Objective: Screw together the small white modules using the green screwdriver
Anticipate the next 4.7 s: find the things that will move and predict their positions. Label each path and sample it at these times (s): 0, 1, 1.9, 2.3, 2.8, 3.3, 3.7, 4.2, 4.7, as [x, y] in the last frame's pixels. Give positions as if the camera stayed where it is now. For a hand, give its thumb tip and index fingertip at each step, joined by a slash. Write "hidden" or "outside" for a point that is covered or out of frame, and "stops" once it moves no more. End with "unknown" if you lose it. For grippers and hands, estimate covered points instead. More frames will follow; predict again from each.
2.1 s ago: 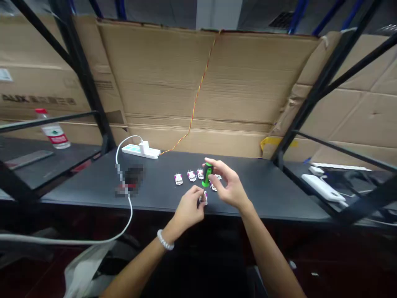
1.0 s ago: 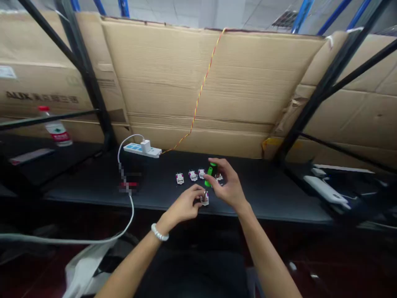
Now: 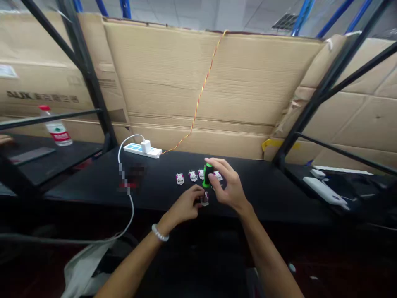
green and black screwdriver: [207, 179] [208, 179] [210, 180] [209, 181] [210, 181] [211, 178] [211, 179] [226, 177] [250, 176]
left hand: [199, 204]/[207, 205] [199, 204]/[206, 205] [203, 201]/[208, 203] [202, 202]/[207, 203] [202, 202]/[207, 204] [202, 202]/[208, 204] [201, 203]/[208, 204] [202, 200]/[208, 201] [209, 187]/[211, 189]
right hand: [209, 175]/[204, 162] [204, 175]/[201, 163] [208, 176]/[206, 163] [204, 178]/[206, 166] [207, 177]/[208, 163] [210, 173]/[208, 158] [209, 174]/[208, 159] [227, 168]/[231, 158] [257, 166]/[263, 159]

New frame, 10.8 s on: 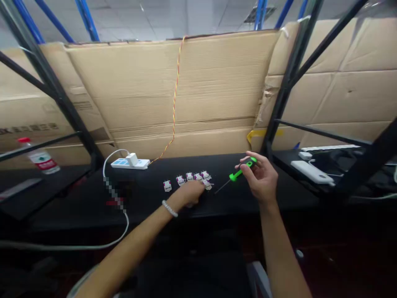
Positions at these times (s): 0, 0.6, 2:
left hand: [194, 194]/[200, 196] [195, 197]/[201, 194] [189, 201]/[194, 205]

